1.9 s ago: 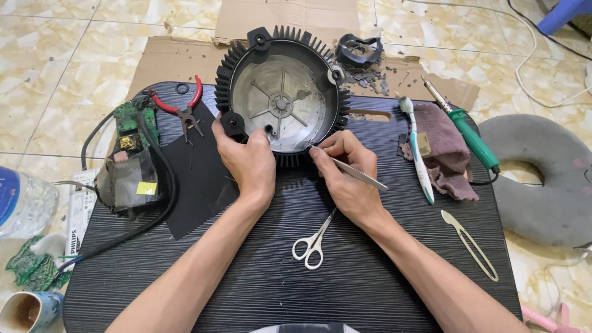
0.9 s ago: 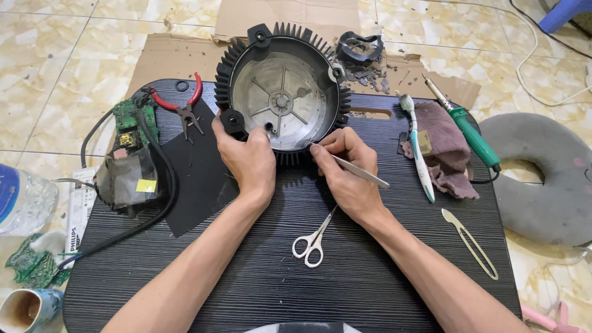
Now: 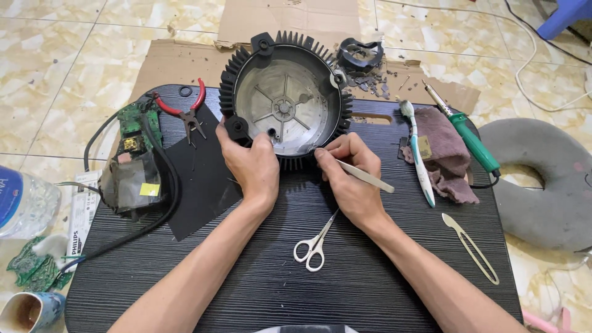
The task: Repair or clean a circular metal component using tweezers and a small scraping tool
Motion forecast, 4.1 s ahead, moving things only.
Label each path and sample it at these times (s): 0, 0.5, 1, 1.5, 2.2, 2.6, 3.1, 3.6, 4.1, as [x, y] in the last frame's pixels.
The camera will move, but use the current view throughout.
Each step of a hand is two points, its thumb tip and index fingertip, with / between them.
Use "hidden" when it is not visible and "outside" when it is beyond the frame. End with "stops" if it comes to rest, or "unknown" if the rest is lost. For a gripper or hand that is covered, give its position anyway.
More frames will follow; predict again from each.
metal tweezers: [357, 173] [365, 169] [362, 169] [363, 168] [365, 167] [365, 169] [381, 155] [372, 159] [379, 190]
left hand: [261, 142]/[225, 113] [261, 143]/[225, 113] [260, 143]/[221, 115] [259, 141]/[221, 114] [258, 143]/[221, 115] [258, 139]/[222, 113] [257, 139]/[225, 109] [258, 131]/[229, 103] [257, 131]/[229, 102]
right hand: [318, 150]/[327, 160] [326, 145]/[336, 157] [322, 145]/[332, 156] [321, 145]/[332, 157] [323, 145]/[334, 157] [324, 145]/[335, 156] [368, 129]/[370, 126] [376, 147]/[358, 144] [332, 180]/[330, 176]

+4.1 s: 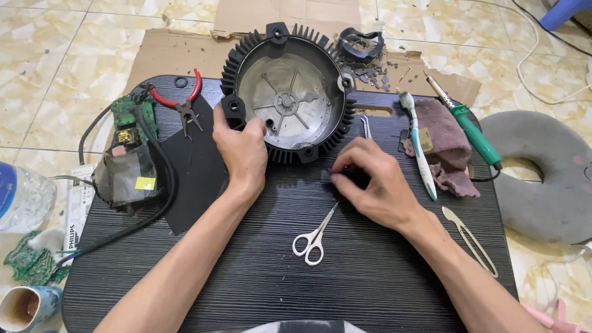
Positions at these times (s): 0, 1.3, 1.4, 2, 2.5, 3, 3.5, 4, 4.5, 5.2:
small dark sandpaper piece: [331, 173] [308, 146] [304, 146] [311, 146] [307, 147] [309, 146] stops
right hand: [334, 175]/[332, 171] [307, 144]/[309, 143] [303, 144]/[305, 143] [311, 143]/[315, 141] [308, 144]/[309, 143] [309, 144]/[314, 142] [306, 146]/[313, 145] [308, 144]/[316, 143] [310, 143]/[314, 141] [307, 139]/[310, 137]

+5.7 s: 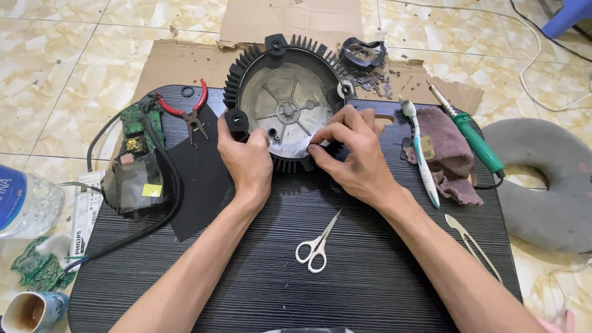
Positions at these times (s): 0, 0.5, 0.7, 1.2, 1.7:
left hand: [261, 135]/[232, 103] [260, 136]/[237, 104] [260, 137]/[234, 103] [261, 138]/[235, 104] [258, 134]/[246, 111]
right hand: [310, 148]/[315, 146] [304, 147]/[308, 143] [309, 148]/[310, 144] [302, 154]/[302, 150] [301, 157]/[303, 152]

